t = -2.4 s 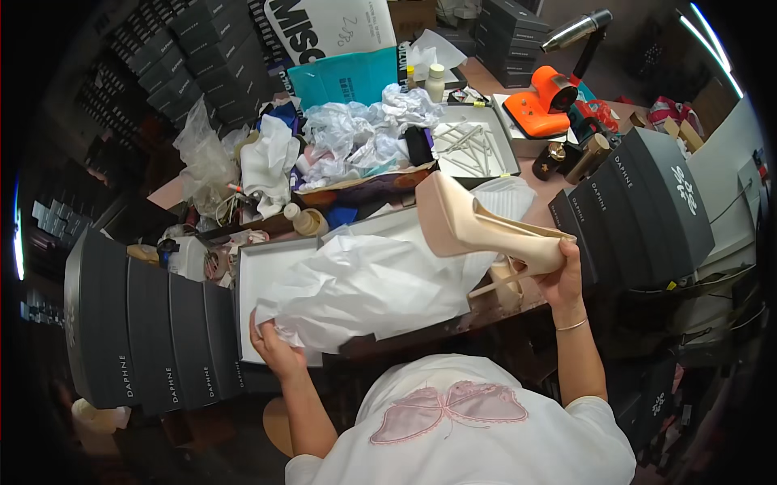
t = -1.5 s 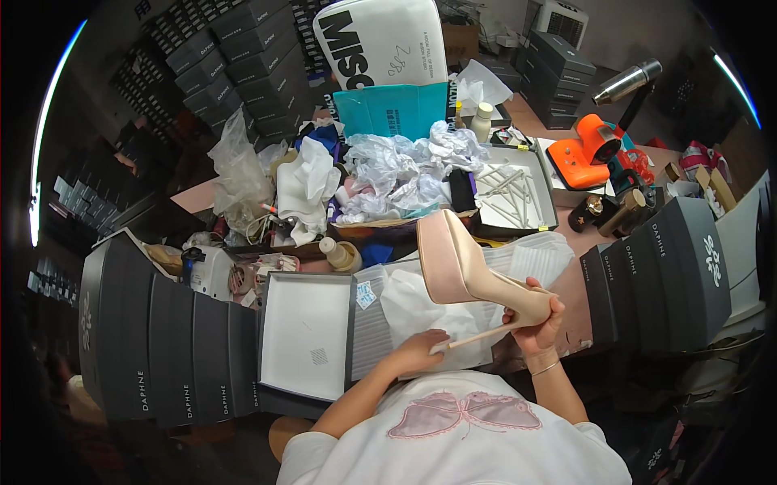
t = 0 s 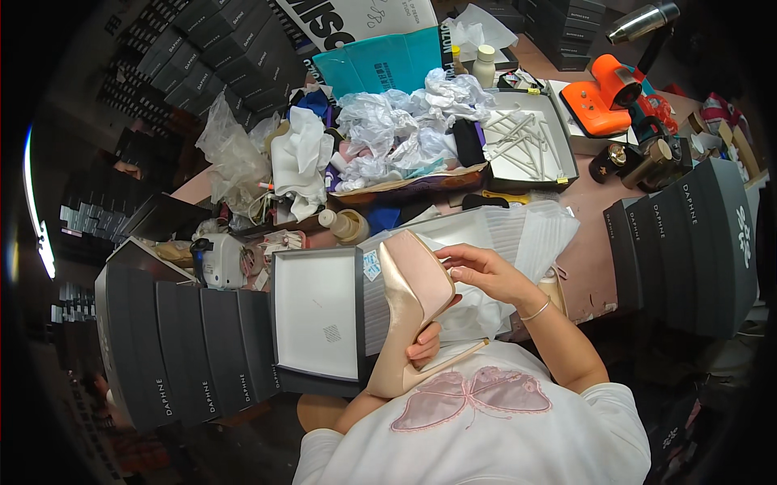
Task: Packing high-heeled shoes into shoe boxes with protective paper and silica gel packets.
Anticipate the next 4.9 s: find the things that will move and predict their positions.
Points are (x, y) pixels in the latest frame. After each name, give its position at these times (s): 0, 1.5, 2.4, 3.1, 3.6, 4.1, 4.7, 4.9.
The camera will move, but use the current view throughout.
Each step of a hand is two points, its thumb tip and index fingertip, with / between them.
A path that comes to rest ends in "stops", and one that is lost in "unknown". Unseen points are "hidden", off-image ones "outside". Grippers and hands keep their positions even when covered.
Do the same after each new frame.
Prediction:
champagne satin high-heeled shoe: (406, 309) (413, 309) (420, 334) (345, 347) (361, 332) (344, 351) (338, 352) (333, 353)
white tissue paper sheet: (467, 313) (467, 313) (467, 313) (455, 288) stops
left hand: (406, 305)/(435, 307) (405, 281)/(434, 296) (391, 265)/(419, 253) (311, 307)/(343, 287) (326, 289)/(357, 277) (314, 324)/(333, 310) (305, 327)/(330, 309) (297, 331)/(326, 302)
right hand: (452, 273)/(435, 255) (472, 277)/(458, 248) (438, 274)/(428, 277) (422, 292)/(419, 270) (383, 269)/(381, 262) (324, 292)/(318, 278) (297, 252)/(301, 250) (304, 246)/(305, 249)

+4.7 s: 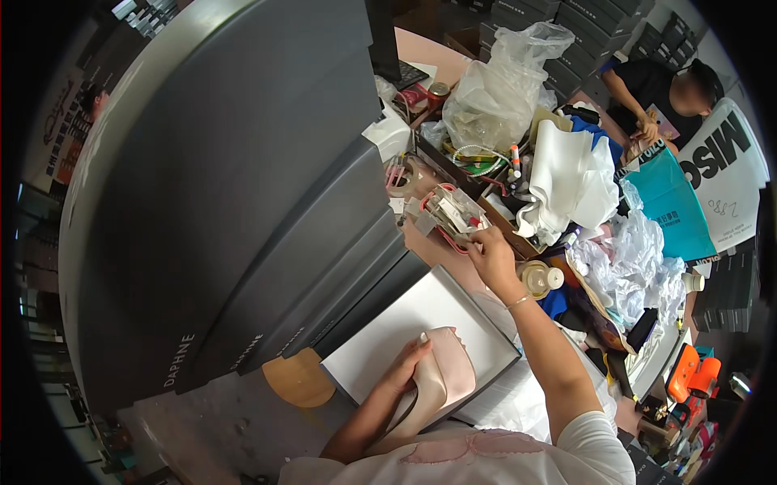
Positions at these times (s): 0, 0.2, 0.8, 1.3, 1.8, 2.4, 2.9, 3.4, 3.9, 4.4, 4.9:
champagne satin high-heeled shoe: (432, 388) (446, 405) (512, 450) (517, 450) (516, 457) (520, 455) (509, 448) (502, 445) (511, 454) (512, 453) (480, 425)
small beige cleaning eraser: (478, 230) (503, 274) (551, 456) (546, 456) (529, 469) (559, 455) (570, 460) (539, 455) (539, 465) (557, 442) (556, 453)
left hand: (429, 342)/(452, 332) (442, 362)/(472, 340) (546, 406)/(555, 391) (557, 410)/(562, 397) (554, 418)/(562, 404) (557, 420)/(562, 405) (549, 408)/(553, 395) (539, 404)/(546, 391) (552, 416)/(557, 407) (558, 414)/(560, 407) (519, 385)/(523, 392)
right hand: (471, 243)/(475, 245) (512, 273)/(506, 273) (553, 457)/(553, 455) (539, 460)/(548, 462) (526, 472)/(536, 473) (551, 459)/(559, 462) (564, 461)/(568, 459) (540, 458)/(542, 458) (545, 469)/(547, 470) (559, 448)/(563, 448) (555, 454)/(549, 453)

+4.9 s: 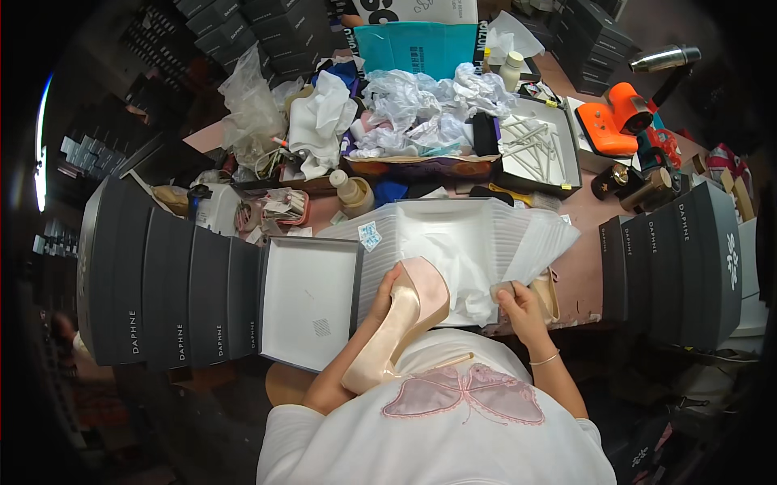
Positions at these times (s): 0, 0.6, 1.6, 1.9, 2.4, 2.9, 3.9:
champagne satin high-heeled shoe: (401, 320) (431, 258) (424, 280) (427, 276) (397, 269) (417, 319) (423, 254)
small beige cleaning eraser: (501, 291) (496, 263) (454, 265) (467, 245) (526, 276) (424, 247) (540, 287)
left hand: (395, 265)/(421, 270) (389, 224)/(404, 183) (388, 259)/(398, 204) (392, 254)/(401, 201) (405, 207)/(428, 211) (432, 235)/(459, 247) (509, 301)/(510, 303)
right hand: (498, 292)/(496, 297) (488, 267)/(497, 263) (458, 273)/(466, 264) (468, 252)/(475, 239) (522, 276)/(518, 284) (432, 259)/(433, 249) (540, 288)/(532, 285)

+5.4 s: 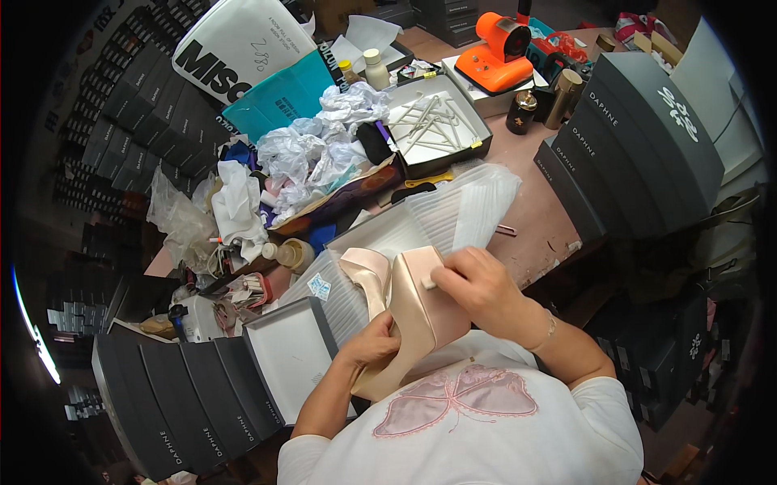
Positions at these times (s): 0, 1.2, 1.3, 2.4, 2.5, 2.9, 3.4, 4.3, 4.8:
champagne satin high-heeled shoe: (415, 325) (410, 316) (412, 316) (372, 353) (348, 367) (306, 380) (339, 359) (436, 277) (480, 259)
small beige cleaning eraser: (430, 281) (427, 281) (425, 267) (328, 279) (304, 295) hidden hidden hidden hidden
left hand: (417, 337)/(418, 308) (412, 334)/(412, 307) (413, 334)/(413, 307) (385, 368)/(364, 349) (362, 377)/(345, 359) (323, 388)/(305, 370) (358, 364)/(343, 343) (432, 275)/(434, 263) (386, 308)/(366, 286)
right hand: (452, 293)/(443, 281) (435, 275)/(437, 261) (429, 274)/(430, 260) (328, 281)/(333, 280) (305, 296)/(312, 292) (245, 349)/(233, 332) (345, 332)/(333, 302) (450, 358)/(441, 299) (483, 314)/(492, 271)

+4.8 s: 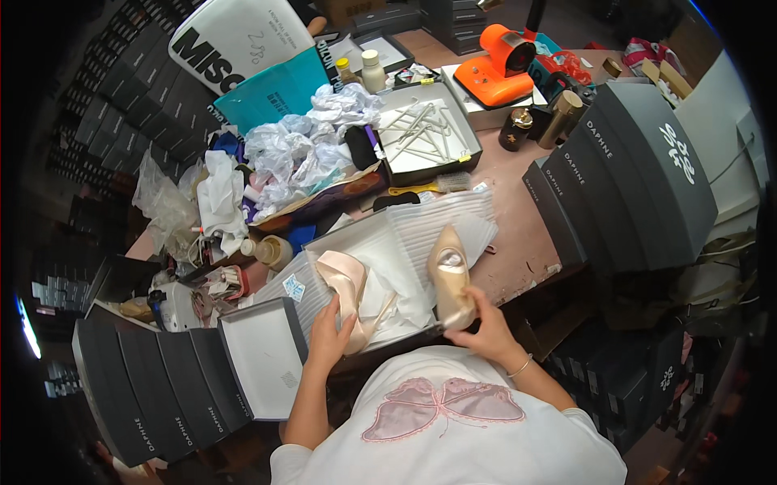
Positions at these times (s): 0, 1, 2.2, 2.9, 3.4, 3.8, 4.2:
champagne satin high-heeled shoe: (347, 295) (360, 291) (346, 280) (337, 264) stops
champagne satin high-heeled shoe: (450, 279) (484, 276) (436, 283) (421, 299) (416, 304) stops
left hand: (356, 318)/(338, 294) (365, 310)/(370, 303) (360, 305)/(339, 273) (376, 327)/(353, 280) (372, 328)/(348, 284) (375, 330)/(352, 284) (383, 336)/(350, 286)
right hand: (450, 333)/(463, 290) (530, 287)/(513, 286) (516, 299)/(484, 284) (510, 317)/(480, 296) (503, 320)/(475, 298) (506, 319)/(477, 298) (508, 316)/(477, 297)

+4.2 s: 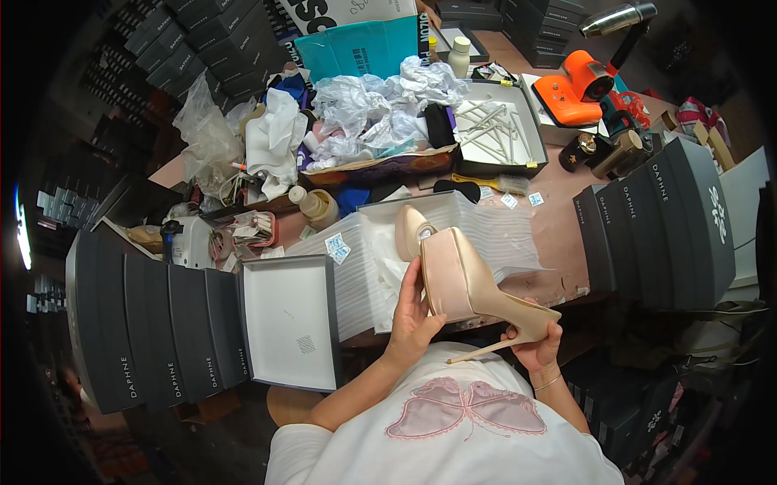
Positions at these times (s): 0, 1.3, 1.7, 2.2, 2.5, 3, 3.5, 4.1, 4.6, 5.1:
champagne satin high-heeled shoe: (413, 229) (413, 229) (413, 229) (413, 229) (436, 246) (384, 269) (401, 278) (415, 278) (422, 308) (422, 308)
champagne satin high-heeled shoe: (481, 293) (470, 310) (487, 311) (538, 296) (563, 261) (571, 255) stops
left hand: (446, 314)/(417, 257) (434, 293)/(417, 255) (461, 322)/(451, 275) (387, 259)/(386, 247) (438, 255)/(425, 256) (371, 284)/(390, 275) (387, 301)/(407, 292) (422, 301)/(430, 274) (334, 279)/(381, 256) (342, 265)/(372, 254)
right hand: (554, 321)/(526, 298) (540, 335)/(517, 306) (555, 313)/(519, 290) (588, 330)/(578, 303) (579, 284)/(584, 276) (587, 283)/(593, 274) (581, 276)/(595, 265) (436, 344)/(439, 328) (475, 338)/(466, 309) (494, 319)/(484, 295)

